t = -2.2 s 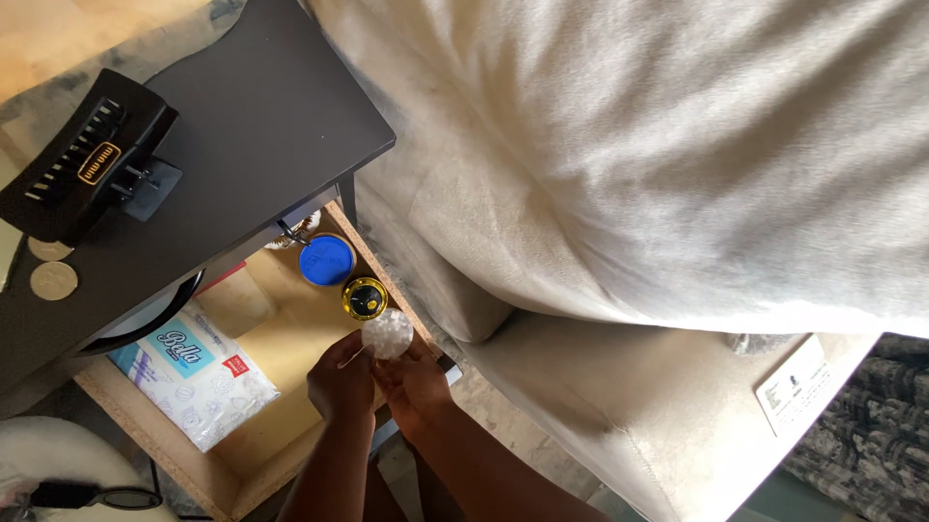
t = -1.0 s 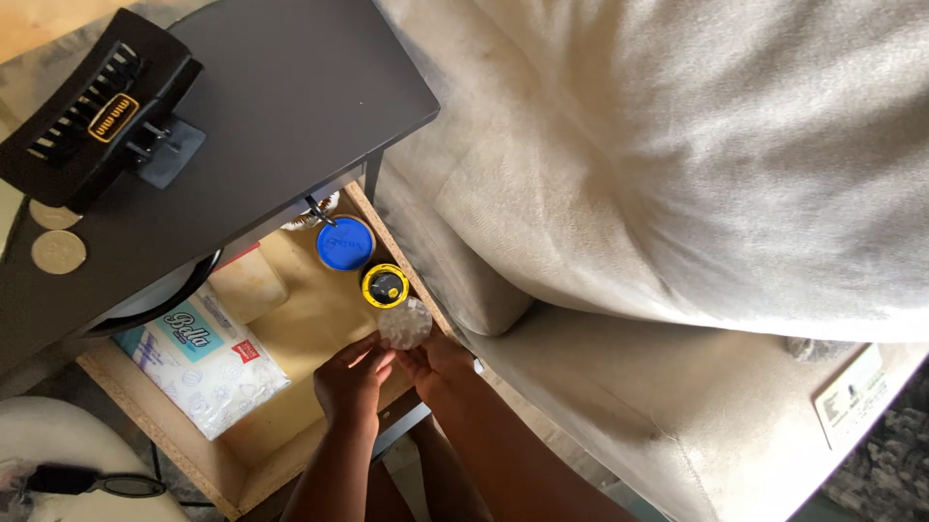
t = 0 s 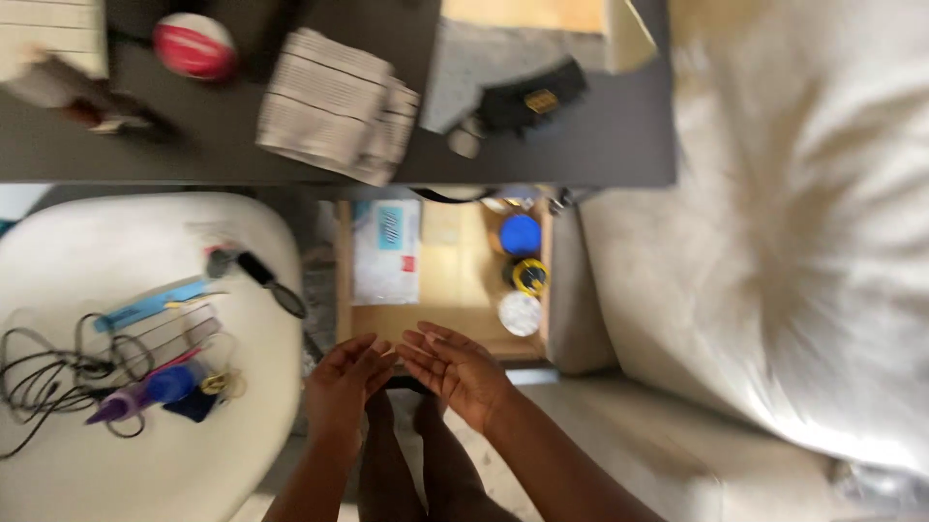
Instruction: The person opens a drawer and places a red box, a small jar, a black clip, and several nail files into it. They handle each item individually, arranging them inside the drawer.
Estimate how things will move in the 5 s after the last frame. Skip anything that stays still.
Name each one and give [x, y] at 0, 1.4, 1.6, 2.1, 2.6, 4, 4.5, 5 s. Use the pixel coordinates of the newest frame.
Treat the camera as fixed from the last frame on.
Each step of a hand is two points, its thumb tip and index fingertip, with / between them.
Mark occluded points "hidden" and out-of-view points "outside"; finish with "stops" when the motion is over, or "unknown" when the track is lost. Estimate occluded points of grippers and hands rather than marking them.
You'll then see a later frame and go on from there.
small black brush: [271, 284] [278, 292] [268, 307] [286, 337] [277, 339] [459, 284] [480, 261] [475, 229]
left hand: [382, 347]/[378, 338] [275, 293]/[274, 295] [262, 309]/[262, 310] [274, 334]/[269, 335] [266, 349]/[270, 335] [465, 316]/[462, 308] [477, 282]/[477, 282] [471, 267]/[472, 262]
right hand: [427, 343]/[419, 328] [273, 278]/[272, 278] [233, 282]/[245, 278] [240, 275]/[247, 297] [256, 327]/[259, 318] [467, 293]/[471, 289] [480, 298]/[493, 277] [485, 284]/[491, 268]

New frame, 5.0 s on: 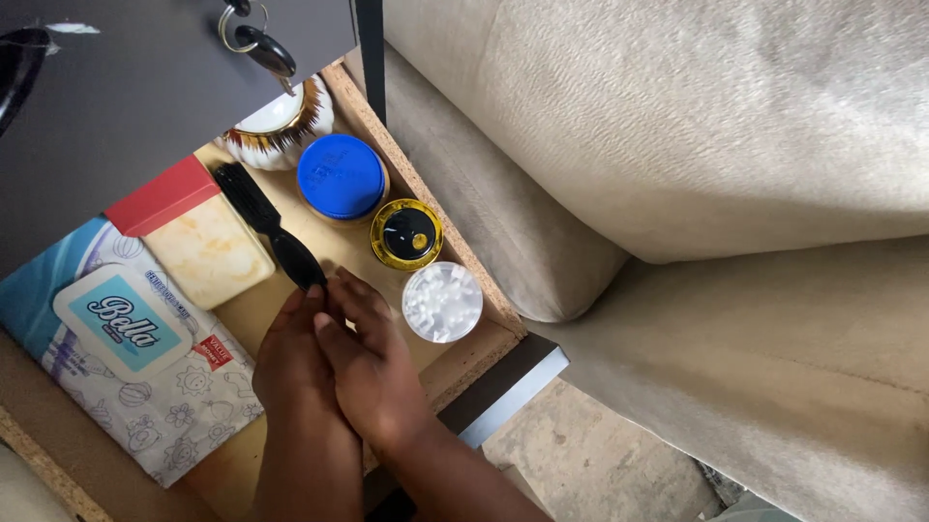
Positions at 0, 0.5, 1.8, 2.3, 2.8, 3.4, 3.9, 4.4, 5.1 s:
small black brush: [271, 229] [251, 196] [253, 184] [225, 170] [236, 196] [249, 226] stops
left hand: [308, 293]/[315, 282] [303, 230]/[305, 220] [340, 287]/[324, 262] unknown
right hand: [324, 318]/[327, 277] [291, 283]/[297, 249] [289, 266]/[293, 226] [219, 234]/[228, 184] [212, 212]/[217, 173] [219, 404]/[229, 344] outside unknown

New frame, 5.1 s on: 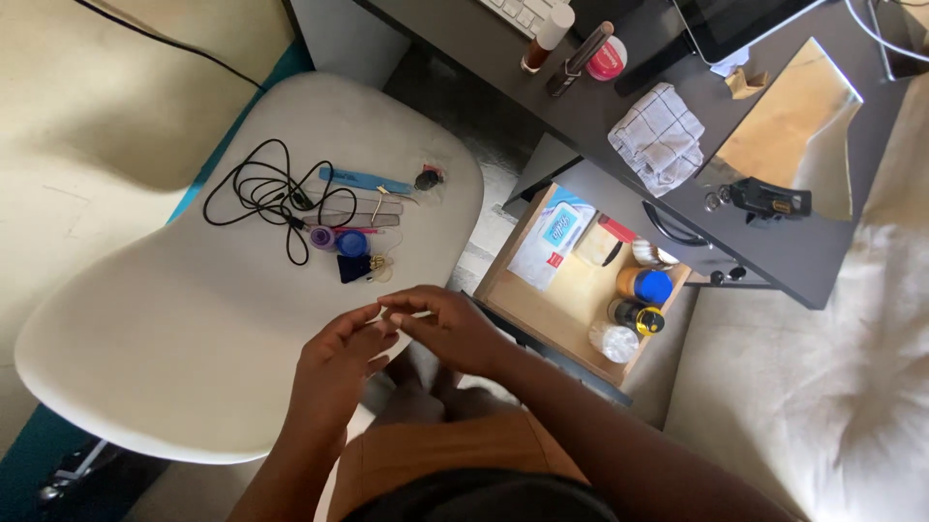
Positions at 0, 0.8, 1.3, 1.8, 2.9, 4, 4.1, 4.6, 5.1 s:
blue nail file: [366, 180] [366, 180] [366, 180] [366, 180] [366, 180] [366, 180] [366, 180] [360, 180] [356, 156]
single cotton swab: [380, 316] [327, 328] [335, 280] [402, 222] hidden hidden hidden hidden hidden
left hand: [382, 323]/[386, 306] [332, 337]/[333, 319] [335, 290]/[343, 275] [326, 197]/[331, 195] [365, 168]/[361, 166] [368, 175]/[359, 178] [368, 175]/[360, 180] [367, 179]/[355, 185] [361, 182]/[354, 183]
right hand: [394, 317]/[377, 302] [338, 332]/[335, 307] [345, 279]/[336, 269] [396, 225]/[386, 219] [387, 182]/[377, 163] [392, 160]/[398, 154] [380, 151]/[380, 139] [374, 172]/[370, 156] [368, 153]/[370, 146]

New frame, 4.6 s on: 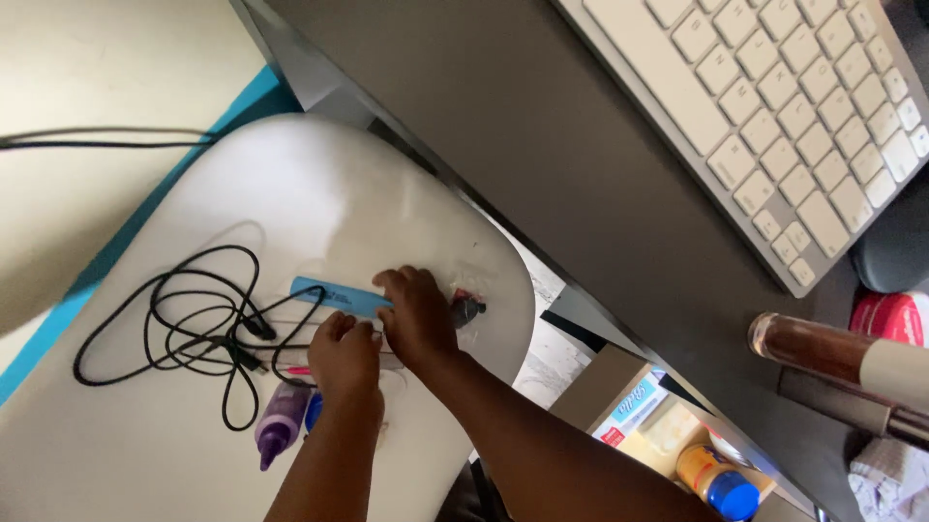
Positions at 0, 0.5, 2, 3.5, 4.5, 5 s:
blue nail file: [356, 302] [354, 273] [356, 271] [312, 316] [387, 271] [403, 311]
white nail file: hidden hidden hidden [287, 342] [294, 379] [309, 362]
grey tapered nail file: hidden hidden hidden hidden [355, 285] [350, 350]
left hand: [368, 324]/[347, 315] [358, 331]/[345, 317] [352, 347]/[335, 332] [294, 346]/[302, 342] [297, 377]/[311, 370] [316, 383]/[301, 360]
right hand: [381, 311]/[377, 283] [377, 291]/[382, 279] [373, 303]/[378, 298] [329, 340]/[342, 334] [373, 317]/[384, 315] [353, 340]/[350, 318]

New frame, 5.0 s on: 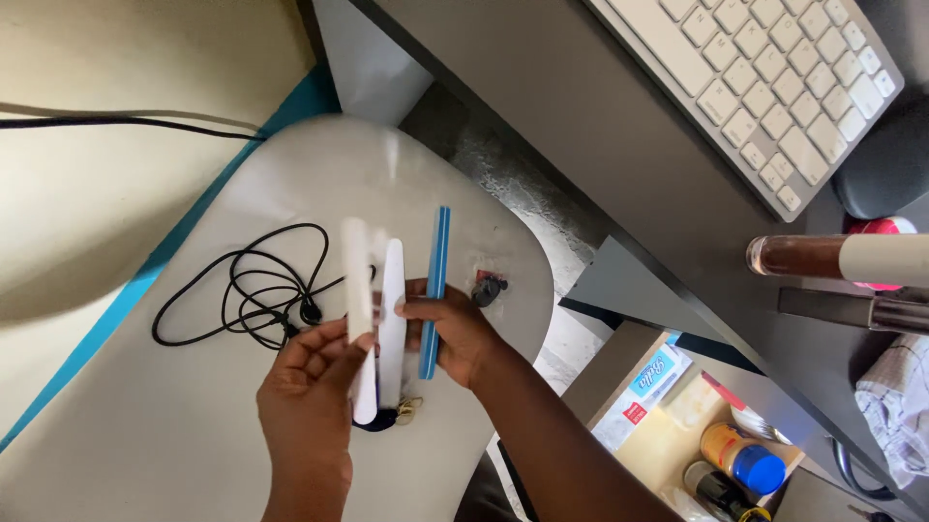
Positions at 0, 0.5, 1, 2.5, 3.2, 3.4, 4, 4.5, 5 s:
blue nail file: [436, 291] [429, 311] [457, 292] [475, 296] [453, 387] [579, 470] hidden hidden hidden
white nail file: [360, 322] [411, 312] [442, 316] [463, 312] [498, 400] [524, 464] hidden hidden hidden
grey tapered nail file: [390, 322] [389, 342] [428, 307] [442, 309] [466, 404] [483, 474] hidden hidden hidden
wide grey nail file: [391, 323] [391, 323] [391, 323] hidden hidden outside hidden hidden hidden
left hand: [368, 339]/[352, 322] [382, 353]/[382, 339] [365, 364]/[378, 336] [378, 341]/[389, 331] [326, 391]/[337, 338] [370, 504]/[330, 389] outside unknown
right hand: [396, 308]/[391, 291] [393, 309]/[372, 304] [423, 305]/[419, 293] [438, 317]/[445, 307] [504, 414]/[463, 373] outside unknown

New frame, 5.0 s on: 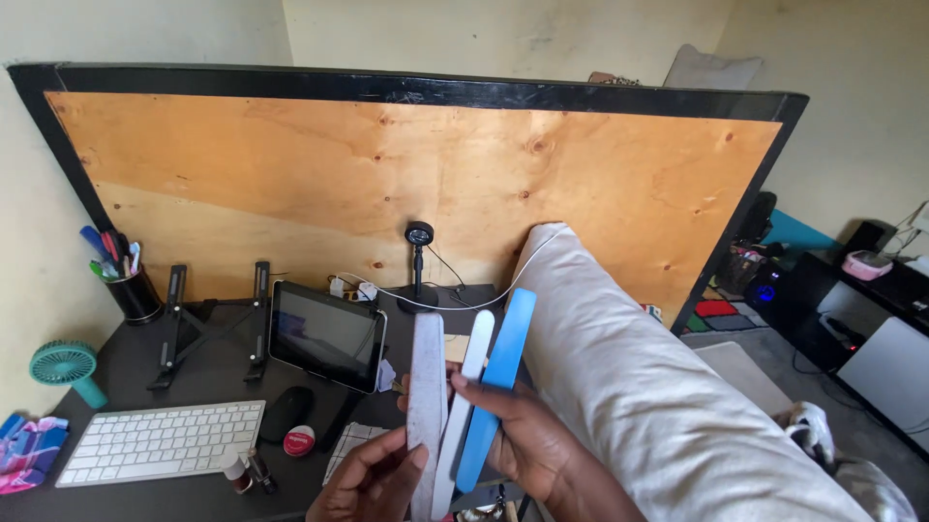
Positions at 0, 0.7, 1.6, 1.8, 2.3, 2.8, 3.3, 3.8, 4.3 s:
blue nail file: [496, 389] [454, 379] [547, 349] [547, 372] [558, 383] [561, 393] [540, 414] [537, 432] [541, 442]
white nail file: [464, 403] [424, 383] [514, 345] [511, 377] [522, 381] [511, 402] [494, 438] [502, 428] [508, 430]
grey tapered nail file: [443, 413] [405, 400] [466, 324] [474, 340] [493, 349] [444, 346] [478, 388] [476, 395] [501, 404]
wide grey nail file: [425, 412] [391, 398] [476, 337] [477, 362] [493, 363] [451, 359] [477, 403] [479, 408] [478, 414]
left hand: [426, 457]/[408, 432] [389, 430]/[375, 409] [465, 372]/[450, 350] [467, 396]/[454, 374] [463, 414]/[466, 395] [436, 405]/[449, 401] [456, 435]/[452, 394] [462, 462]/[449, 412] [459, 466]/[449, 433]
right hand: [450, 382]/[422, 371] [407, 375]/[391, 355] [501, 336]/[495, 315] [491, 369]/[497, 341] [501, 371]/[507, 348] [510, 382]/[505, 362] [494, 403]/[487, 380] [488, 413]/[486, 384] [483, 426]/[478, 393]

